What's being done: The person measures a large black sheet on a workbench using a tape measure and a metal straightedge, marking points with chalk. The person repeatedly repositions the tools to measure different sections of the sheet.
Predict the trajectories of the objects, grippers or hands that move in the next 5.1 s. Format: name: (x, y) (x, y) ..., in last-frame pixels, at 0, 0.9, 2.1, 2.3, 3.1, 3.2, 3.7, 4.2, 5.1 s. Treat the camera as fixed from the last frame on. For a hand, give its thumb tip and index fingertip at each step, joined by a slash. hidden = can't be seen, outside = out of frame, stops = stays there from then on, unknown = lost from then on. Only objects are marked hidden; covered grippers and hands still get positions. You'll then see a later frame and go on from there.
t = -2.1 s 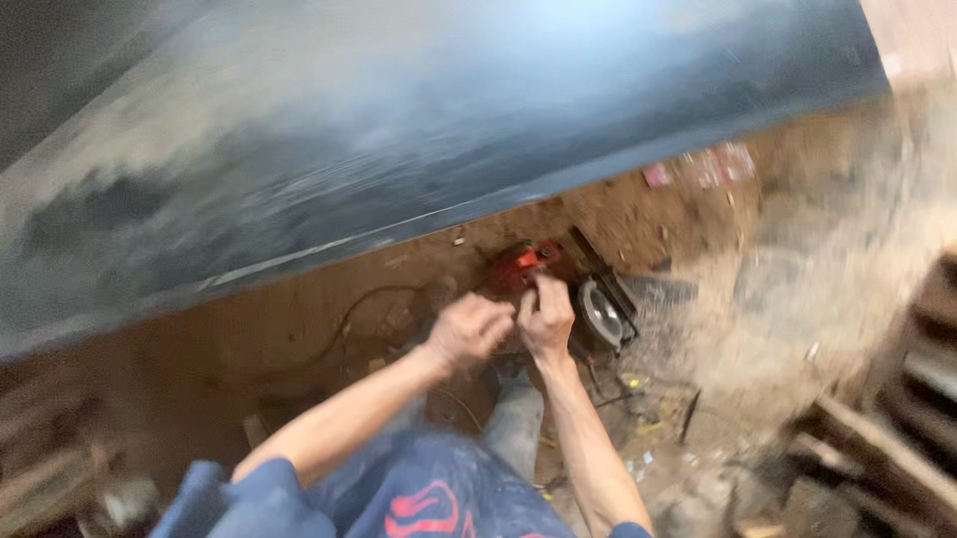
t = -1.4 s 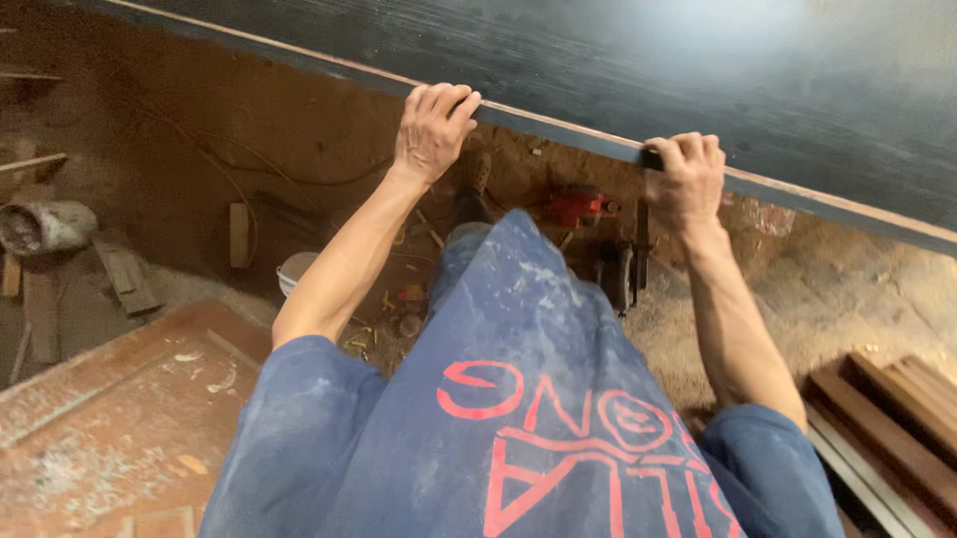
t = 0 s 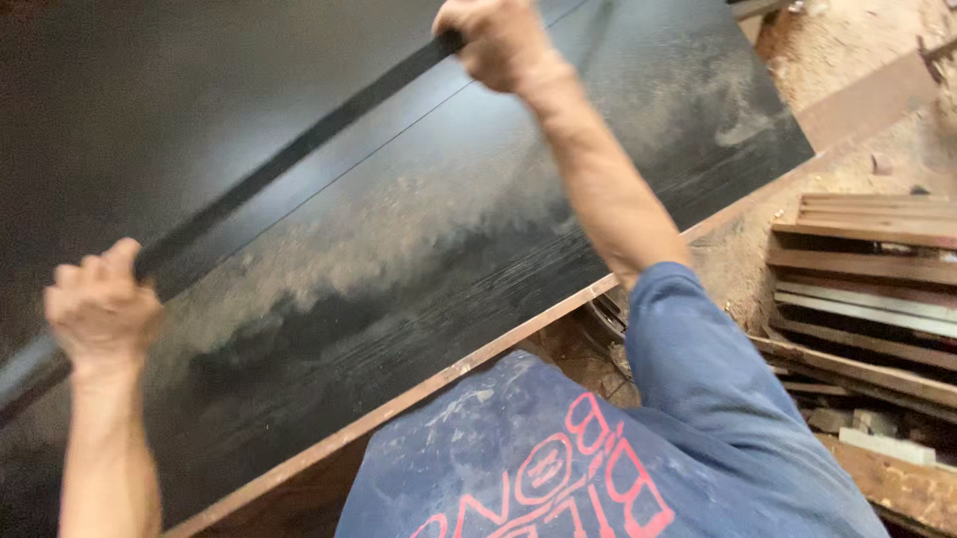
long thin black strip: (284, 161) (324, 203) (274, 179) stops
black and yellow tape measure: hidden hidden hidden outside outside outside (867, 82) (705, 295) (639, 362)
left hand: (132, 282)/(126, 268) (252, 248)/(226, 220) (700, 179)/(698, 150) (720, 162)/(715, 131) (723, 160)/(716, 132) (725, 158)/(717, 131) (717, 157)/(710, 130) (679, 247)/(672, 239) (493, 169)/(494, 175)

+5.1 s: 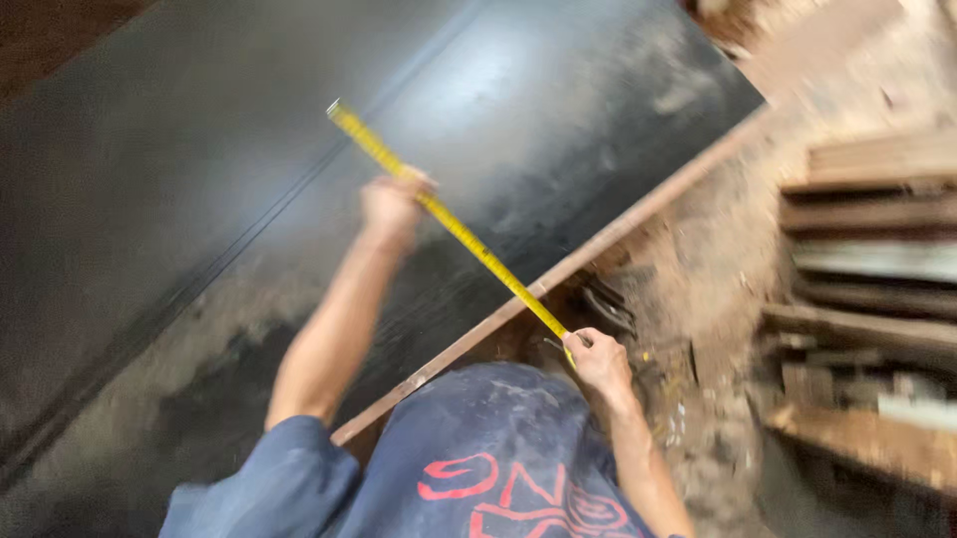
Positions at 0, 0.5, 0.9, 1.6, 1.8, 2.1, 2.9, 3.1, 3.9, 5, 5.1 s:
black and yellow tape measure: (580, 356) (619, 401) (578, 292) (565, 256) (584, 250) (621, 272) stops
left hand: (419, 179)/(423, 185) (399, 133)/(407, 155) (505, 265)/(496, 241) stops
right hand: (567, 335)/(572, 337) (604, 368)/(611, 369) (563, 264)/(569, 270) (552, 228)/(567, 236) (570, 238)/(583, 248) (601, 269)/(611, 277) (603, 274)/(616, 287) stops

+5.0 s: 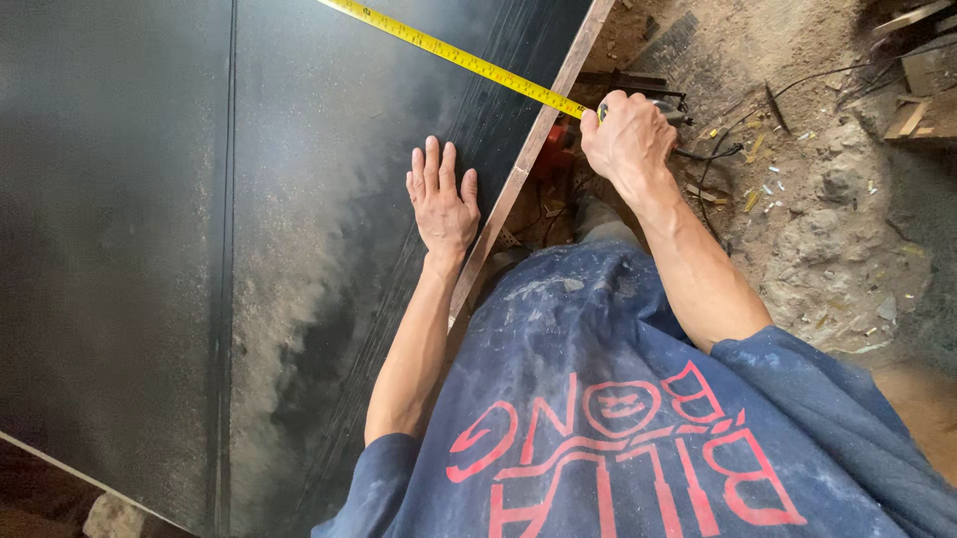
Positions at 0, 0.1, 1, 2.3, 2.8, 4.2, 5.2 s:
black and yellow tape measure: (606, 115) (606, 115) (607, 114) outside outside outside outside
right hand: (589, 116)/(612, 121) (589, 115)/(611, 121) (589, 115)/(611, 114) outside outside outside outside

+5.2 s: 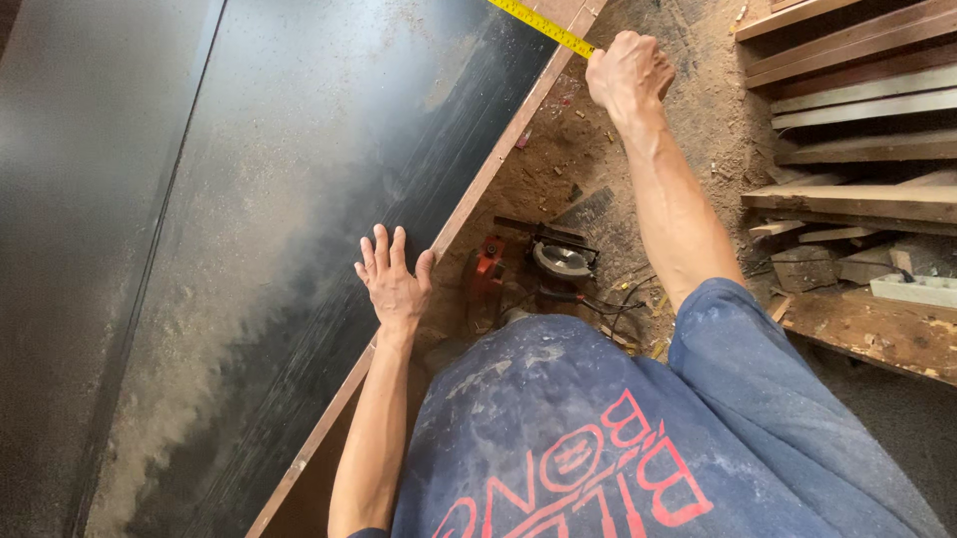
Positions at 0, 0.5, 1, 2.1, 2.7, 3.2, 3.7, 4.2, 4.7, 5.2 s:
large black sheet: (172, 224) (172, 224) (172, 224) (290, 329) (267, 240) (248, 288) (231, 430) (171, 347) (154, 328) (153, 342)
black and yellow tape measure: (610, 66) (610, 63) (612, 65) (527, 157) (433, 330) (369, 375) (337, 432) (362, 391) (358, 406) (361, 415)
left hand: (431, 253)/(398, 229) (431, 253)/(398, 229) (429, 253)/(398, 230) (408, 267)/(387, 258) (334, 365)/(322, 368) (288, 432)/(301, 430) (278, 464)/(292, 448) (271, 466)/(284, 458) (269, 475)/(282, 469) (279, 475)/(294, 469)
right hand: (613, 55)/(614, 70) (610, 53)/(615, 69) (609, 53)/(615, 71) (492, 130)/(506, 115) (397, 310)/(403, 321) (347, 350)/(344, 369) (319, 401)/(321, 413) (342, 361)/(346, 374) (333, 382)/(342, 385) (337, 389)/(346, 394)

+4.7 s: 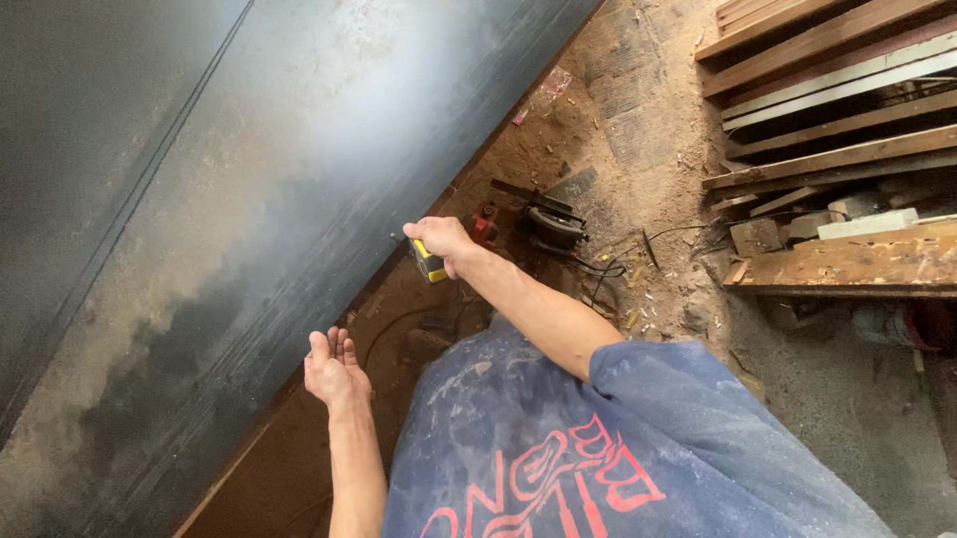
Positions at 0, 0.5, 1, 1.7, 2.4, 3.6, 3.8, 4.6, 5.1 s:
large black sheet: (179, 172) (175, 185) (182, 192) (226, 278) (317, 213) (263, 32) stops
black and yellow tape measure: (428, 259) (434, 262) (436, 263) (440, 262) (436, 278) (396, 273) (461, 208) outside outside
left hand: (312, 336)/(323, 337) (323, 338)/(336, 338) (327, 337)/(339, 336) (315, 347)/(329, 351) (301, 366)/(321, 373) (275, 343)/(259, 345) (362, 253)/(345, 242) (503, 103)/(502, 89) (510, 88)/(508, 78)
right hand: (408, 226)/(411, 236) (414, 228)/(419, 241) (415, 230)/(420, 240) (417, 230)/(422, 234) (402, 254)/(409, 256) (374, 243)/(375, 242) (455, 166)/(453, 169) outside outside

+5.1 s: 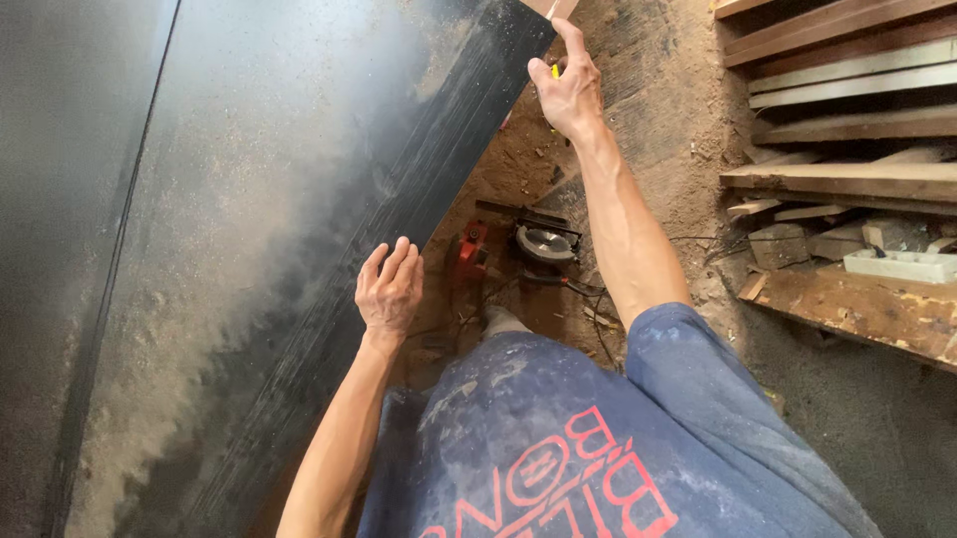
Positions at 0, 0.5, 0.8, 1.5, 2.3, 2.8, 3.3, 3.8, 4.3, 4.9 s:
black and yellow tape measure: (556, 75) (536, 217) (602, 196) (654, 106) (658, 106) (657, 105) (634, 123) (442, 310) (338, 465) outside
left hand: (416, 254)/(411, 245) (520, 216)/(513, 204) (508, 144)/(499, 140) (486, 150)/(488, 124) (486, 152)/(488, 124) (485, 154)/(489, 123) (481, 159)/(484, 126) (394, 271)/(406, 256) (267, 471)/(284, 441) outside
right hand: (535, 64)/(561, 18) (518, 222)/(530, 152) (576, 196)/(569, 176) (645, 97)/(648, 96) (650, 100)/(655, 105) (649, 99)/(653, 99) (616, 111)/(617, 115) (409, 273)/(405, 266) (288, 462)/(293, 458) outside

